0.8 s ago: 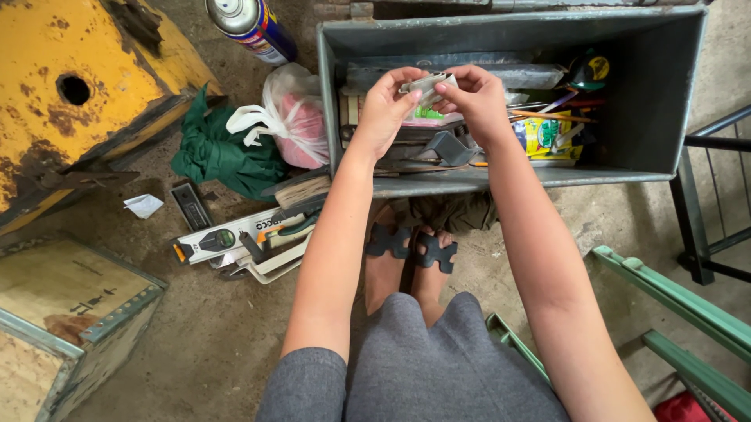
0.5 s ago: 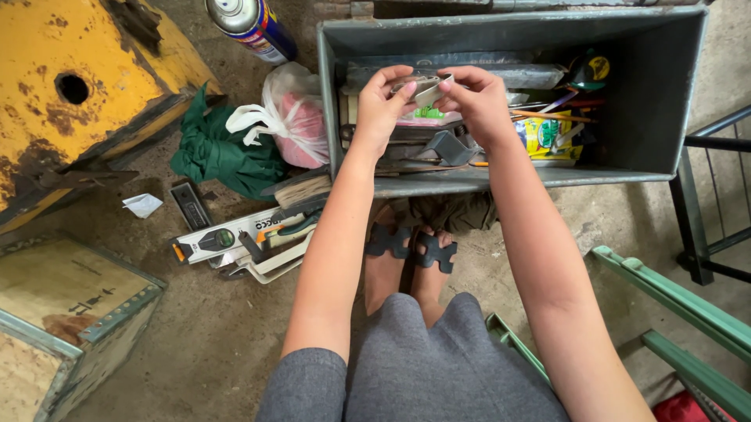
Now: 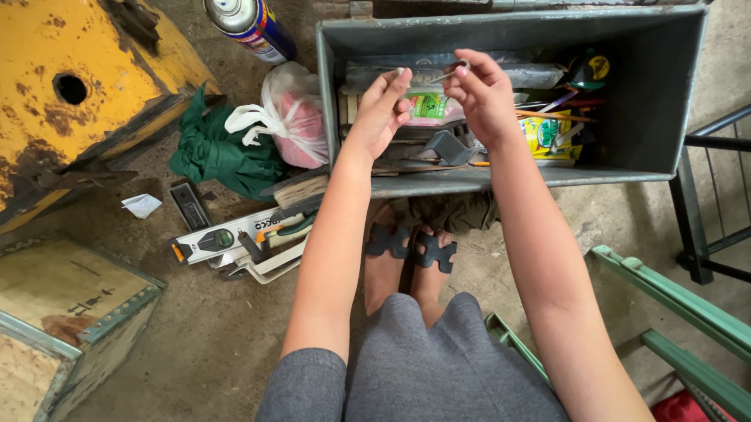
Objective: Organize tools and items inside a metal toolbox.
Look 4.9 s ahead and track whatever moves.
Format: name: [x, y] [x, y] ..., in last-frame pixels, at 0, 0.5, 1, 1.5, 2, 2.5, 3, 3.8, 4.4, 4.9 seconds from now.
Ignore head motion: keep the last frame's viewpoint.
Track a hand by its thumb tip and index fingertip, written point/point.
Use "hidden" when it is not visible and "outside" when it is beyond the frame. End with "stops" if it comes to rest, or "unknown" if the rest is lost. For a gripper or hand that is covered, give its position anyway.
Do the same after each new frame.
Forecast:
stack of silver metal clips: [397, 80] [393, 91] [395, 91] [410, 90] [416, 89] [423, 89] [430, 85] [428, 86] [427, 88] [393, 67]
silver metal clip: [452, 73] [442, 79] [425, 94] [419, 106] [422, 103] [427, 92] [433, 86] [435, 87] [434, 89] hidden
left hand: [401, 74]/[406, 77] [379, 72]/[411, 67] [377, 73]/[404, 72] [388, 71]/[410, 72] [392, 73]/[416, 67] [403, 76]/[424, 71] [410, 87]/[417, 78] [419, 98]/[418, 72] [423, 101]/[420, 76] [399, 77]/[406, 70]
right hand: [461, 70]/[459, 51] [456, 71]/[445, 63] [436, 94]/[429, 66] [434, 86]/[424, 99] [440, 81]/[438, 88] [441, 83]/[442, 82] [439, 93]/[447, 77] [447, 86]/[447, 63] [445, 86]/[446, 59] [421, 113]/[416, 103]

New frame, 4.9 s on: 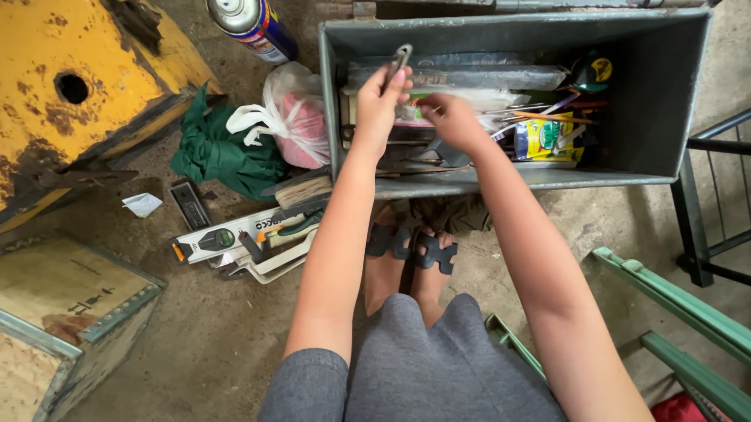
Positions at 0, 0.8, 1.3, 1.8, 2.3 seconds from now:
stack of silver metal clips: [397, 64] [396, 72] [399, 74] [414, 96] [405, 108]
silver metal clip: hidden hidden [422, 89] [432, 79] [437, 88]
left hand: [403, 74]/[410, 68] [378, 63]/[401, 64] [388, 65]/[400, 57] [408, 79]/[424, 69] [406, 77]/[417, 74]
right hand: [423, 111]/[419, 101] [406, 117]/[408, 108] [431, 97]/[429, 93] [432, 90]/[435, 66] [431, 87]/[448, 76]

